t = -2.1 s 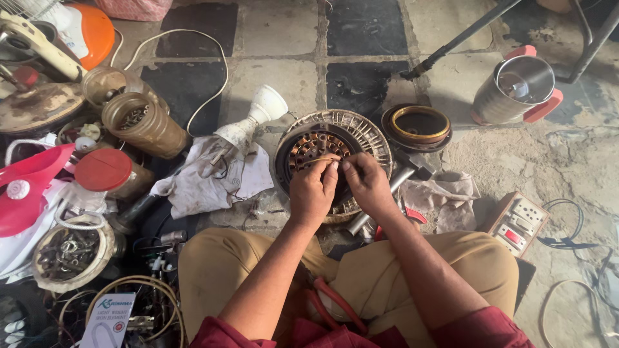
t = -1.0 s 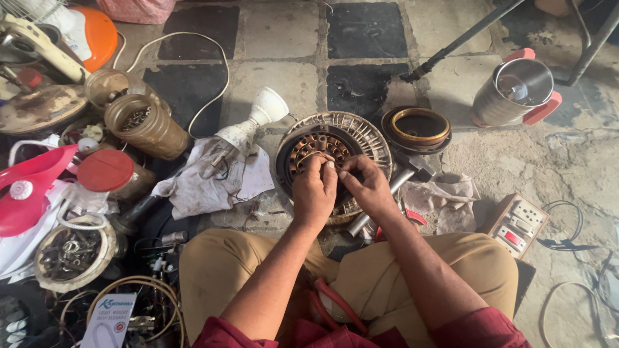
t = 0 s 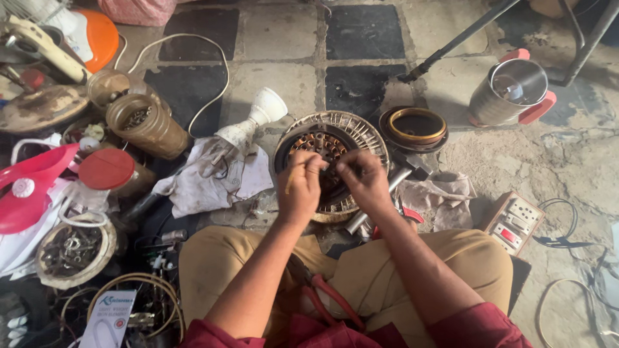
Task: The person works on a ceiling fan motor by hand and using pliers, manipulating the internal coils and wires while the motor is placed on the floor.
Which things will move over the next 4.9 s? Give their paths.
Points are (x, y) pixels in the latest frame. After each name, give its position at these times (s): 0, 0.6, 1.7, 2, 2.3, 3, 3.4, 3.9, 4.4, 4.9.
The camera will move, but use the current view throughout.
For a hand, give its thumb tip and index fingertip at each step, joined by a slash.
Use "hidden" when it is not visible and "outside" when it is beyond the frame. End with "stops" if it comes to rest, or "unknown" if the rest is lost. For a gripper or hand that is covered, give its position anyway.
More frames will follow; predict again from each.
left hand: (316, 155)/(317, 157) (238, 202)/(211, 195) (327, 181)/(321, 180) (319, 182)/(312, 179) (315, 177)/(309, 176) (314, 177)/(313, 173) (311, 171)/(308, 169) (311, 174)/(308, 173) (311, 174)/(309, 173) (302, 170)/(298, 168)
right hand: (339, 168)/(343, 166) (399, 193)/(398, 194) (329, 190)/(323, 176) (326, 189)/(323, 177) (324, 186)/(320, 177) (324, 183)/(321, 175) (318, 179)/(318, 171) stops

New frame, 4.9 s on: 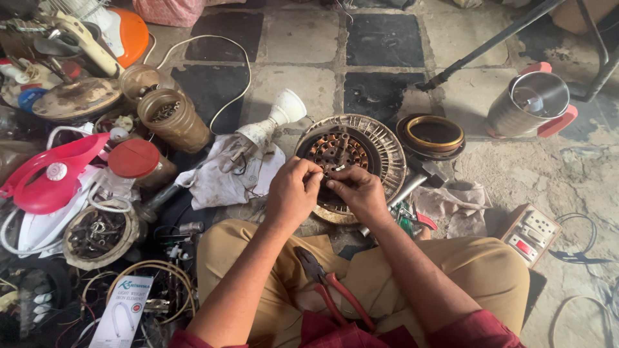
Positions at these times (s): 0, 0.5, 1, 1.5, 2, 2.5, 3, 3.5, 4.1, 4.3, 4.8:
left hand: (319, 174)/(315, 171) (321, 175)/(318, 174) (321, 175)/(318, 175) (324, 172)/(319, 171) (333, 173)/(329, 171) (339, 182)/(330, 163) (342, 185)/(340, 179) (340, 179)/(340, 172) (344, 181)/(342, 178) stops
right hand: (331, 184)/(332, 179) (329, 183)/(332, 182) (329, 182)/(329, 180) (329, 178)/(328, 175) (336, 179)/(339, 179) (341, 178)/(341, 178) (350, 159)/(353, 162) (356, 159)/(360, 160) (358, 162)/(362, 163) (357, 162)/(361, 163) (350, 168)/(354, 166)

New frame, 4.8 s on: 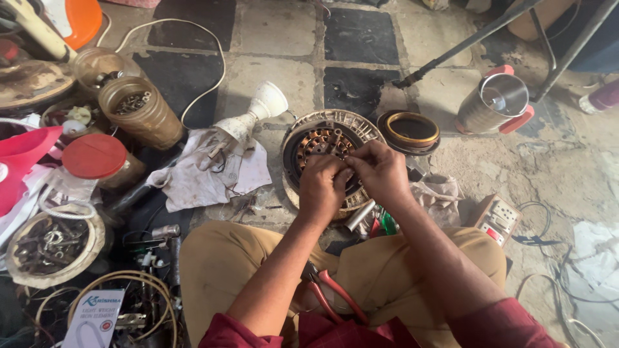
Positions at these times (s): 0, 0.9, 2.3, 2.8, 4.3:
left hand: (349, 170)/(347, 167) (337, 158)/(336, 158) (340, 159)/(332, 158) (338, 159)/(330, 158) (335, 158)/(326, 156)
right hand: (351, 160)/(355, 158) (348, 179)/(350, 169) (351, 176)/(348, 178) (350, 176)/(351, 174) (349, 178)/(345, 172)

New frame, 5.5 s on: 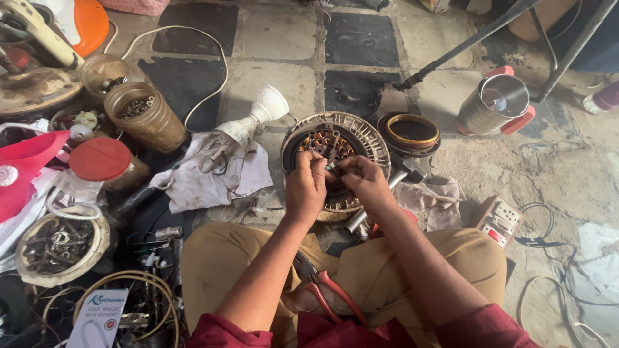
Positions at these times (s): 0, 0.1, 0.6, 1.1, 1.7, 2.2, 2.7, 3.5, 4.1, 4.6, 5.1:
ceiling fan motor with copper coils: (326, 157) (326, 157) (326, 157) (326, 157) (333, 159) (343, 167) (330, 160) stops
left hand: (323, 159)/(319, 158) (322, 159)/(318, 158) (290, 149)/(292, 153) (216, 195)/(204, 185) (351, 191)/(341, 180) (341, 197)/(337, 181) (331, 186)/(329, 182) (322, 168)/(318, 167) (320, 163)/(313, 166) (306, 157)/(303, 155) (333, 176)/(330, 172)
right hand: (344, 176)/(342, 166) (340, 178)/(336, 171) (329, 180)/(329, 181) (389, 146)/(387, 148) (432, 173)/(430, 174) (408, 177)/(405, 177) (379, 210)/(380, 202) (340, 190)/(344, 183) (343, 191)/(345, 185) (375, 185)/(377, 183) (429, 185)/(430, 182)

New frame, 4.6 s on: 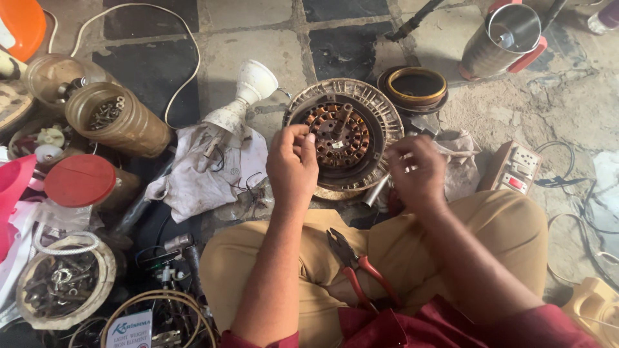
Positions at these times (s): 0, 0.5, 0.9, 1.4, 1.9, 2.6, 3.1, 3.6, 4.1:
red-handled pliers: (357, 268) (357, 268) (357, 268) (357, 268) (353, 268) (393, 223) (396, 170) (388, 174) (388, 173)
left hand: (311, 136)/(307, 133) (345, 151)/(340, 148) (346, 145)/(342, 144) (352, 150)/(343, 147) (327, 143)/(329, 129) (345, 153)/(338, 146) (340, 144)/(335, 142) (341, 144)/(337, 140) (337, 154)/(333, 150)
right hand: (391, 153)/(393, 150) (448, 140)/(448, 136) (434, 145)/(437, 142) (403, 180)/(405, 177) (353, 280)/(364, 262) (391, 246)/(387, 220) (415, 199)/(396, 169) (408, 205)/(381, 175) (409, 203)/(385, 175)

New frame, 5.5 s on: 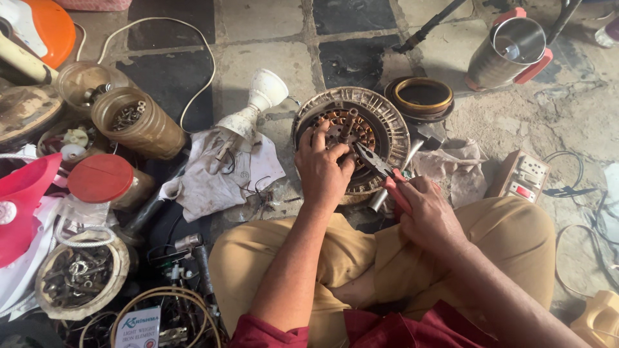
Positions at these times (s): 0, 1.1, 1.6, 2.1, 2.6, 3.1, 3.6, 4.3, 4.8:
red-handled pliers: (394, 180) (402, 171) (405, 162) (402, 168) (396, 171) (396, 170) (413, 161) (402, 158) (401, 200)
right hand: (407, 215)/(397, 190) (421, 202)/(402, 172) (418, 184)/(403, 159) (414, 187)/(400, 166) (411, 196)/(391, 165) (413, 190)/(394, 169) (422, 191)/(412, 165) (397, 190)/(405, 169) (400, 231)/(392, 224)

